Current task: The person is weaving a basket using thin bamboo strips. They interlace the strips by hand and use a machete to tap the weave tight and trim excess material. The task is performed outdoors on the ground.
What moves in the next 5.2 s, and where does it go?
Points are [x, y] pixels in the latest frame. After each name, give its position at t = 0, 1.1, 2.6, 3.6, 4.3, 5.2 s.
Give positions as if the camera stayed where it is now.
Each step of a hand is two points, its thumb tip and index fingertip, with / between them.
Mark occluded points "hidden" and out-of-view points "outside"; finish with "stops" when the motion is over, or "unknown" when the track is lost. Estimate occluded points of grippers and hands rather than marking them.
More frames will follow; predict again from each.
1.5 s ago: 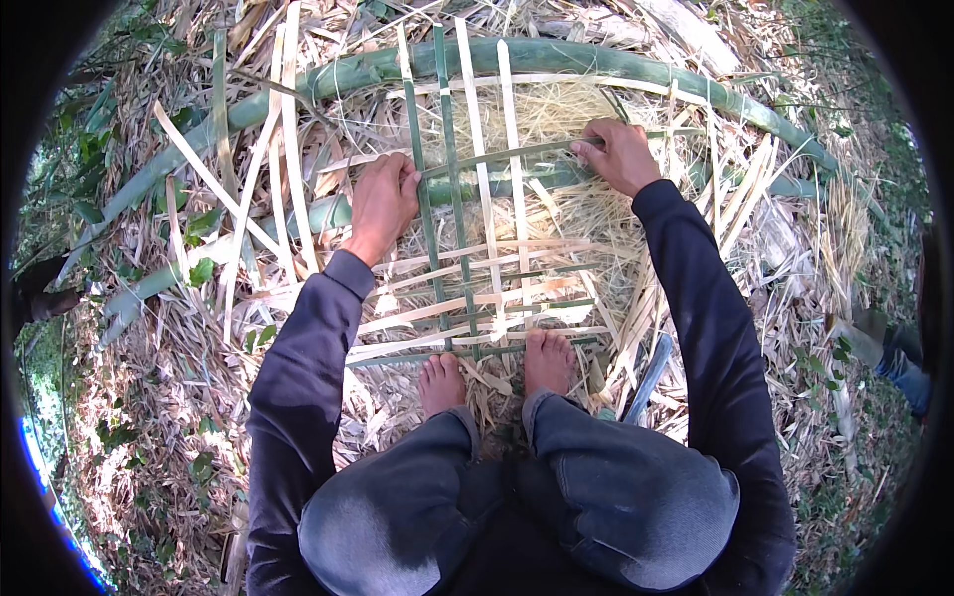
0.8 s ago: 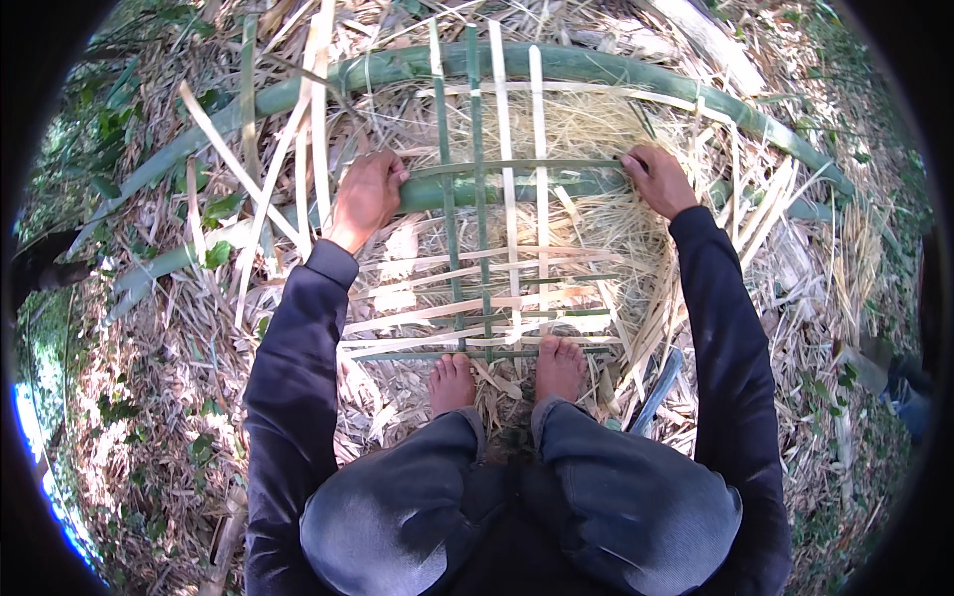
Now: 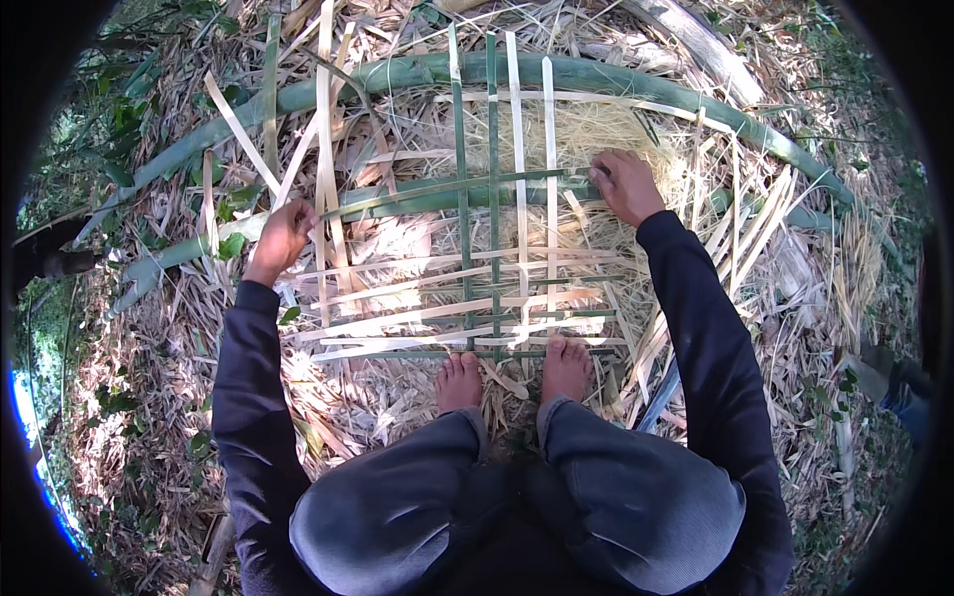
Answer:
thin green bamboo strip: [452, 185] [482, 178] [493, 162] [466, 164] [437, 167] [466, 173]
bunch of pale bamboo strips: [298, 161] [298, 161] [298, 161] [298, 161] [271, 139] [243, 212]
left hand: [319, 215]/[311, 217] [438, 243]/[433, 240] [443, 247]/[441, 247] [416, 176]/[413, 170] [308, 166]/[311, 125] [409, 175]/[407, 166]
right hand: [597, 173]/[602, 169] [543, 101]/[542, 94] [534, 86]/[541, 99] [565, 140]/[558, 123] [582, 141]/[580, 140] [587, 168]/[582, 164]

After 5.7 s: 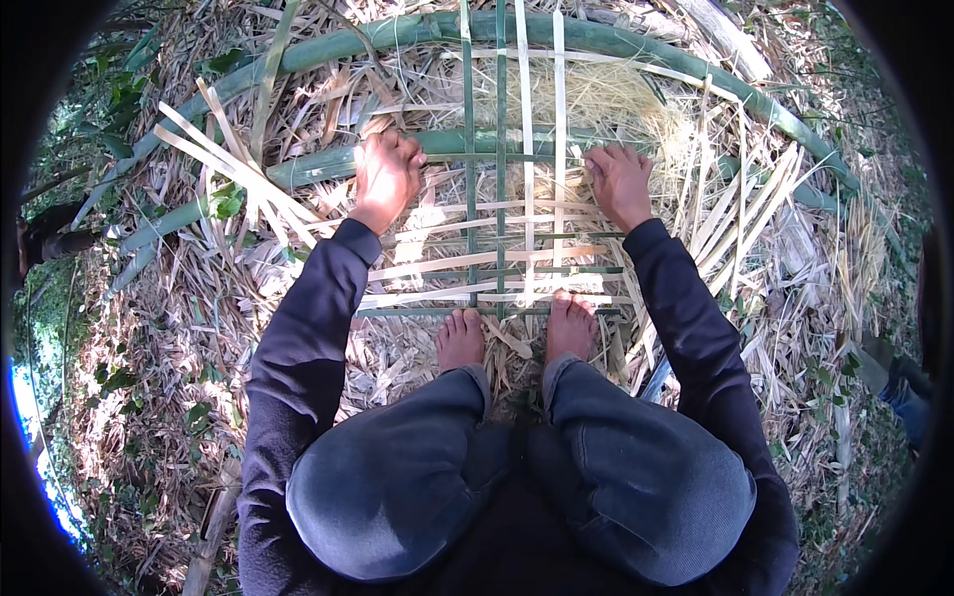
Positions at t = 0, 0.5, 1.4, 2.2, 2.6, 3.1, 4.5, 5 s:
thin green bamboo strip: [480, 156] [479, 172] [496, 172] [486, 175] [489, 178] [497, 177] [491, 167] [487, 177]
machete: [656, 378] [656, 378] [656, 378] [656, 378] [656, 378] [656, 378] [733, 357] [610, 198]
left hand: [417, 157]/[416, 154] [421, 176]/[419, 174] [423, 175]/[420, 171] [458, 174]/[454, 179] [458, 179]/[454, 182] [450, 181]/[451, 178] [451, 173]/[451, 165] [459, 182]/[457, 178]
right hand: [594, 164]/[590, 160] [592, 176]/[590, 174] [690, 184]/[695, 174] [576, 173]/[578, 175] [579, 175]/[581, 183] [679, 229]/[679, 226] [686, 405]/[699, 398] [652, 267]/[677, 255]

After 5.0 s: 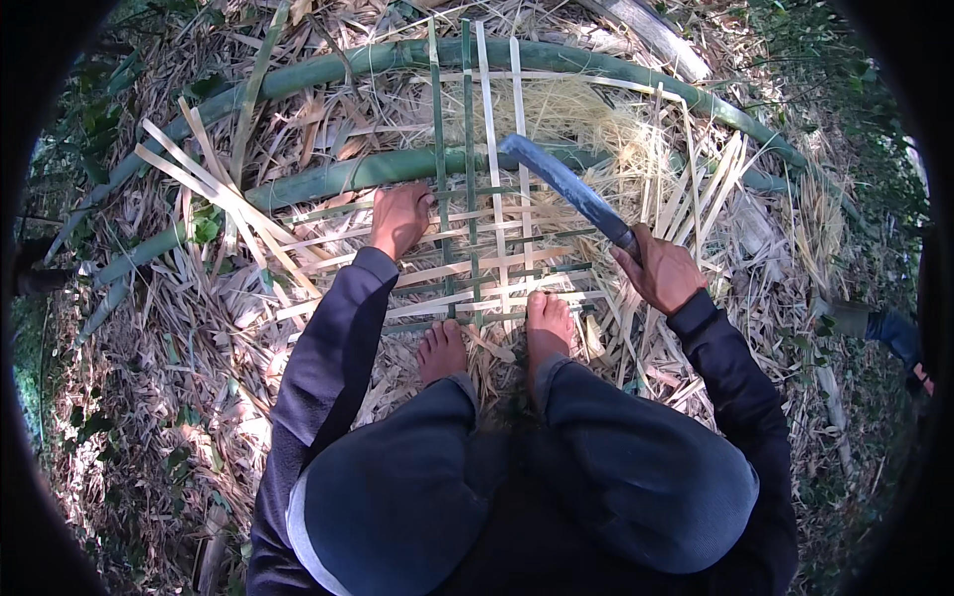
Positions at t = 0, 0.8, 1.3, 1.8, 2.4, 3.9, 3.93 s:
machete: [574, 189] [555, 205] [554, 204] [524, 184] [519, 199] [537, 185] [535, 189]
left hand: [429, 198]/[427, 195] [426, 198]/[425, 200] [430, 200]/[428, 199] [418, 195]/[409, 200] stops
right hand: [619, 252]/[640, 240] [611, 243]/[626, 226] [608, 240]/[624, 220] [585, 230]/[600, 205] [587, 241]/[604, 215] [597, 230]/[612, 206] [595, 233]/[611, 208]

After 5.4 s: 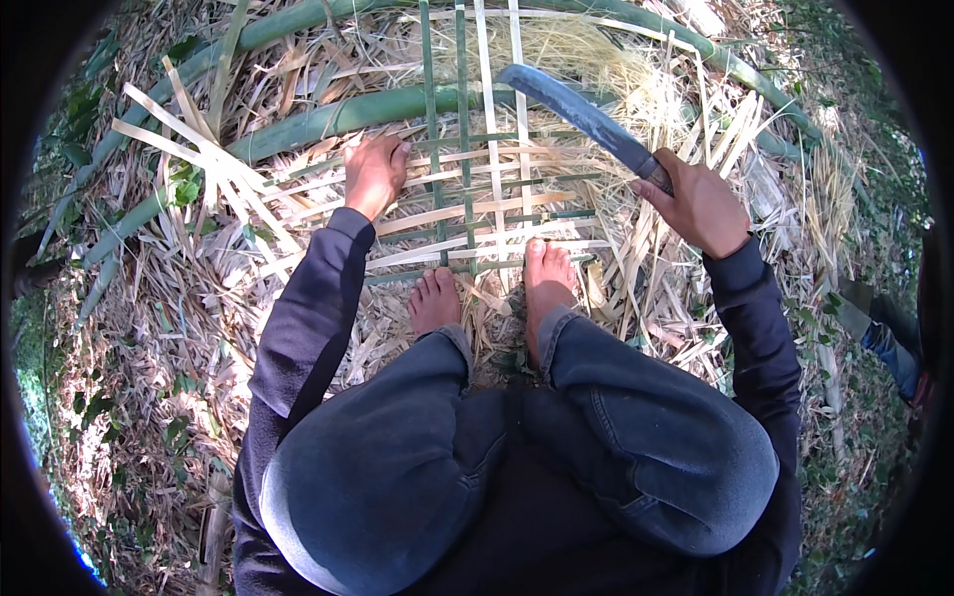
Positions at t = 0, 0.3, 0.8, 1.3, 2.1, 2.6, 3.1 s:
thin green bamboo strip: [444, 143] [443, 142] [442, 142] [424, 147] stops
machete: [589, 121] [552, 136] [530, 147] [673, 228] [650, 327] stops
thin dark bamboo strip: hidden hidden hidden hidden [657, 222] [650, 192] [692, 204]
left hand: [406, 146]/[401, 149] [405, 147]/[402, 147] [406, 147]/[402, 149] [371, 180]/[364, 164] [243, 230]/[243, 222] [265, 259]/[263, 250] [285, 249]/[285, 240]
right hand: [642, 184]/[661, 166] [611, 195]/[631, 174] [594, 204]/[616, 184] [644, 275]/[642, 276] [518, 277]/[533, 240] [653, 190]/[664, 194] [698, 211]/[685, 210]

